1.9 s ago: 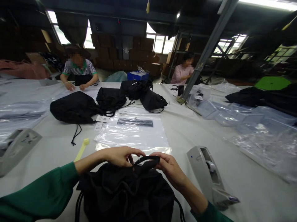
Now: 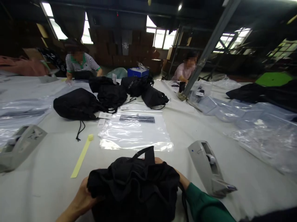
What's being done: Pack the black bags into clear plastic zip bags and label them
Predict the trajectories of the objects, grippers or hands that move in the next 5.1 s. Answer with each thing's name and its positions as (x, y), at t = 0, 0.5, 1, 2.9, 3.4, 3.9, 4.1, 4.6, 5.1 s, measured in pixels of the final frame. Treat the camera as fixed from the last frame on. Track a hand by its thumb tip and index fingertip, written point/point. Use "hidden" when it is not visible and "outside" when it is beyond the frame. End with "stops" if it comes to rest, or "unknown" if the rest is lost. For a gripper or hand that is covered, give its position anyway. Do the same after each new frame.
black drawstring bag: (135, 188) (132, 193) (134, 192) (128, 175) (107, 170) (134, 162) stops
left hand: (106, 189)/(102, 184) (111, 167)/(109, 165) unknown

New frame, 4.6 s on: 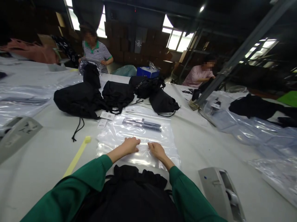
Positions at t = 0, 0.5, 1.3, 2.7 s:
clear plastic zip bag: (138, 139) (138, 138) (139, 139) (139, 149)
left hand: (140, 149)/(138, 144) (141, 142)/(137, 139) (109, 128)/(110, 129) (113, 174)/(106, 182)
right hand: (149, 142)/(150, 149) (148, 142)/(147, 141) (174, 149)/(176, 150) (174, 184)/(173, 195)

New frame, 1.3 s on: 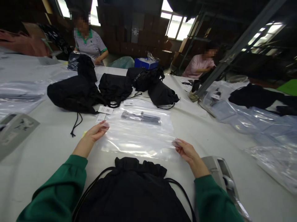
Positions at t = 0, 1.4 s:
clear plastic zip bag: (139, 133) (139, 144)
left hand: (108, 123)/(109, 124) (114, 168)/(108, 174)
right hand: (174, 141)/(176, 142) (174, 174)/(174, 184)

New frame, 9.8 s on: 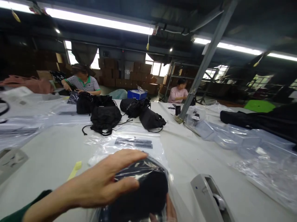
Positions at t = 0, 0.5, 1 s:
black drawstring bag: (137, 192) (127, 182) (126, 191)
clear plastic zip bag: (135, 188) (127, 188) (129, 221)
left hand: (129, 183)/(140, 160) (142, 197)/(153, 190) outside

